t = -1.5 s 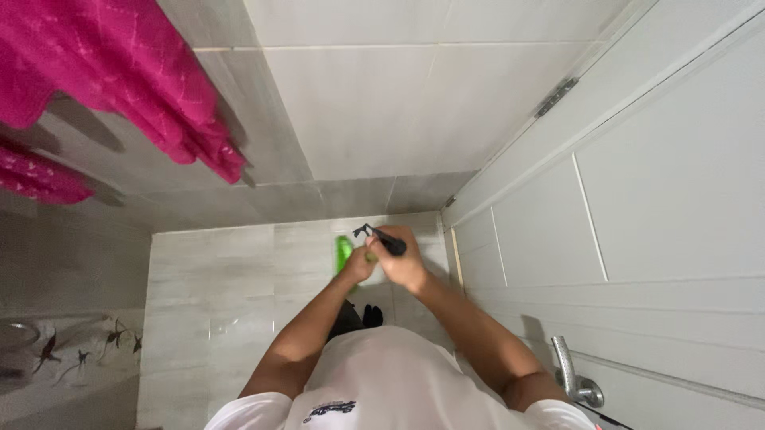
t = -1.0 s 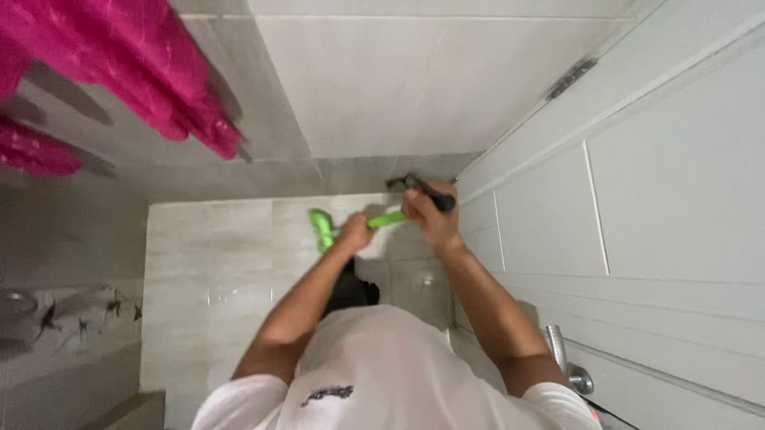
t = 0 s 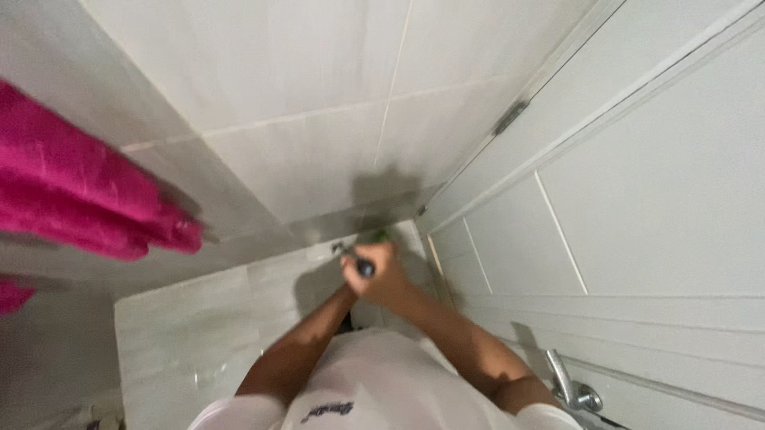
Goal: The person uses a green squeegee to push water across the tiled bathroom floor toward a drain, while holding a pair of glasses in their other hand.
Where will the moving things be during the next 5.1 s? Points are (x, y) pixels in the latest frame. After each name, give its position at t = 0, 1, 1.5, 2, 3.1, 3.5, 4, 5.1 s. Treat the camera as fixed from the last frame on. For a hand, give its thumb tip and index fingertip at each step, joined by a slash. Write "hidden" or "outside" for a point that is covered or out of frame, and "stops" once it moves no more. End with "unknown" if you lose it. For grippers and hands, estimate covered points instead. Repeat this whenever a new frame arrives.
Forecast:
green long-handled squeegee: (368, 253) (360, 281) (378, 294) (405, 336) (398, 391) (374, 416) outside outside
left hand: (387, 265)/(383, 268) (326, 272)/(322, 284) (394, 311)/(385, 322) (357, 372)/(370, 376) outside outside outside outside
right hand: (344, 262)/(352, 271) (362, 289)/(366, 281) (344, 307)/(349, 312) (401, 331)/(404, 327) (391, 373)/(394, 369) (347, 405)/(348, 406) outside outside

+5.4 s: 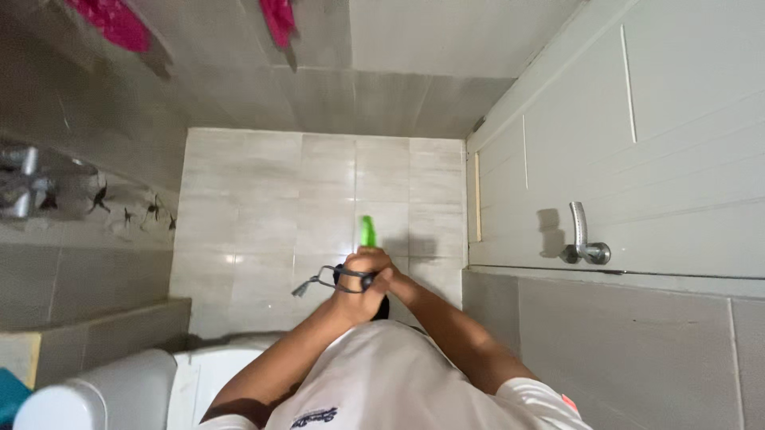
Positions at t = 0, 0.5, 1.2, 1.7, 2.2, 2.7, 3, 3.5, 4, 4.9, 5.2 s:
green long-handled squeegee: (368, 247) (384, 267) (322, 246) (311, 246) (269, 242) (235, 240) (282, 213) (234, 185) (249, 177) (217, 164) (227, 171)
left hand: (388, 273)/(380, 278) (338, 275)/(334, 293) (322, 260)/(320, 272) (238, 232)/(237, 253) (213, 231)/(207, 254) (136, 247)/(145, 271) (203, 216)/(214, 238) (191, 175)/(192, 198) (151, 174)/(171, 195) (178, 140)/(190, 161) (149, 172)/(178, 192)
right hand: (348, 273)/(348, 271) (379, 268)/(386, 265) (312, 271)/(311, 267) (328, 248)/(330, 249) (286, 248)/(286, 247) (266, 243)/(269, 239) (303, 212)/(304, 209) (240, 219)/(234, 213) (278, 187)/(280, 189) (243, 208)/(244, 210) (250, 187)/(252, 185)

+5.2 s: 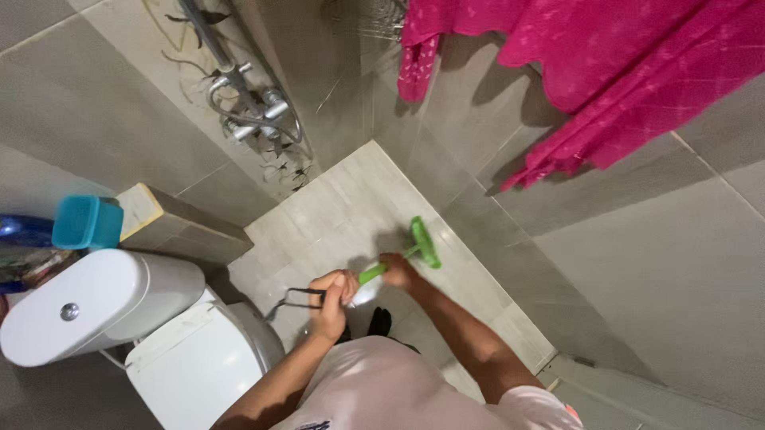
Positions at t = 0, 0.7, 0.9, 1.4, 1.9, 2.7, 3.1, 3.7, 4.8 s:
green long-handled squeegee: (378, 270) (302, 251) (293, 258) (312, 243) (248, 242) (293, 227) (253, 204) (318, 190) (302, 211)
left hand: (341, 276)/(342, 299) (276, 259)/(277, 278) (226, 262)/(231, 285) (256, 251)/(263, 271) (200, 247)/(199, 273) (244, 226)/(245, 243) (262, 198)/(259, 218) (263, 195)/(274, 215) (290, 224)/(301, 240)
right hand: (375, 268)/(378, 266) (300, 279)/(305, 273) (307, 267)/(308, 266) (324, 244)/(322, 243) (262, 278)/(264, 264) (305, 233)/(309, 230) (286, 219)/(277, 232) (329, 204)/(331, 200) (317, 220)/(312, 219)

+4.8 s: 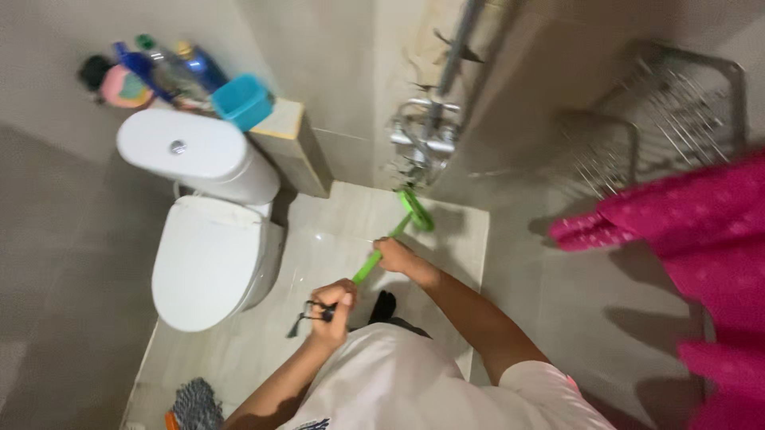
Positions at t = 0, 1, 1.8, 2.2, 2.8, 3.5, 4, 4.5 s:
green long-handled squeegee: (373, 259) (263, 383) (232, 427) outside (304, 356) (319, 369) (345, 342) outside
left hand: (347, 293)/(342, 308) outside outside outside (263, 416)/(282, 426) outside (314, 387)/(334, 400) outside
right hand: (379, 260)/(376, 255) (288, 363)/(289, 358) (262, 419)/(262, 412) (276, 417)/(271, 413) (316, 345)/(315, 344) (337, 351)/(339, 344) (350, 338)/(355, 331) outside/(343, 421)

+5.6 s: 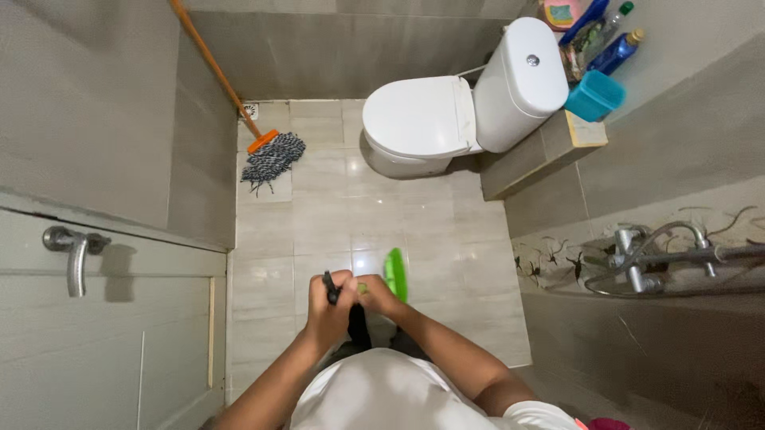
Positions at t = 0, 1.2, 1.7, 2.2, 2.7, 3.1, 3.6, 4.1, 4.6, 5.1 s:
green long-handled squeegee: (365, 288) (468, 280) (466, 290) (459, 263) (391, 250) (374, 250) (358, 239) (288, 237) (359, 226) (351, 193)
left hand: (355, 281)/(345, 302) (484, 286)/(476, 291) (492, 293)/(480, 316) (448, 251)/(446, 273) (413, 241)/(409, 258) (340, 239)/(339, 267) (330, 222)/(328, 238) (306, 234)/(297, 252) (312, 209)/(309, 233) (337, 161)/(330, 183)
right hand: (352, 297)/(351, 292) (432, 290)/(431, 286) (437, 290)/(440, 291) (442, 265)/(442, 265) (365, 261)/(368, 262) (369, 257)/(374, 259) (355, 246)/(358, 246) (292, 260)/(294, 261) (361, 233)/(364, 233) (345, 207)/(347, 209)

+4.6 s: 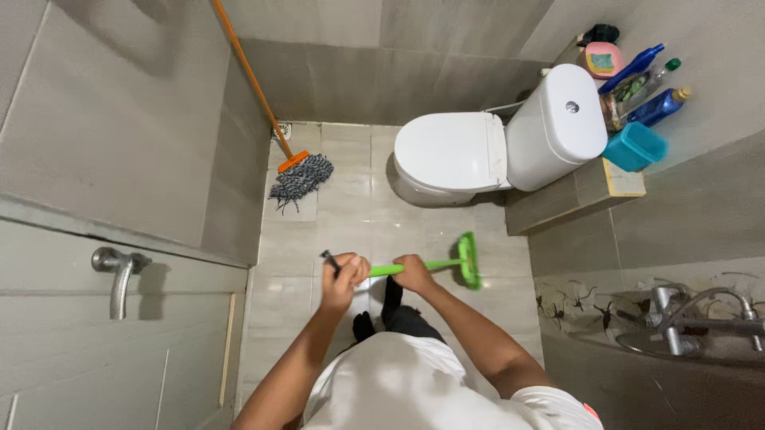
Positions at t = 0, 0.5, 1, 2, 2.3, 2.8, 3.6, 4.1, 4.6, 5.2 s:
green long-handled squeegee: (396, 270) (391, 236) (405, 210) (396, 176) (376, 150) (348, 165) (319, 176) (392, 168) (382, 184) (419, 194)
left hand: (357, 257)/(352, 281) (385, 211)/(376, 232) (414, 177)/(407, 201) (394, 147)/(386, 166) (387, 134)/(381, 135) (360, 196)/(362, 180) (325, 194)/(325, 194) (405, 189)/(393, 192) (371, 200)/(373, 198) (419, 212)/(412, 204)
right hand: (393, 272)/(395, 272) (379, 245)/(381, 246) (381, 229)/(384, 230) (372, 198)/(371, 196) (367, 169)/(368, 169) (349, 138)/(356, 149) (340, 147)/(348, 161) (396, 148)/(402, 157) (423, 161)/(430, 171) (437, 179)/(446, 186)

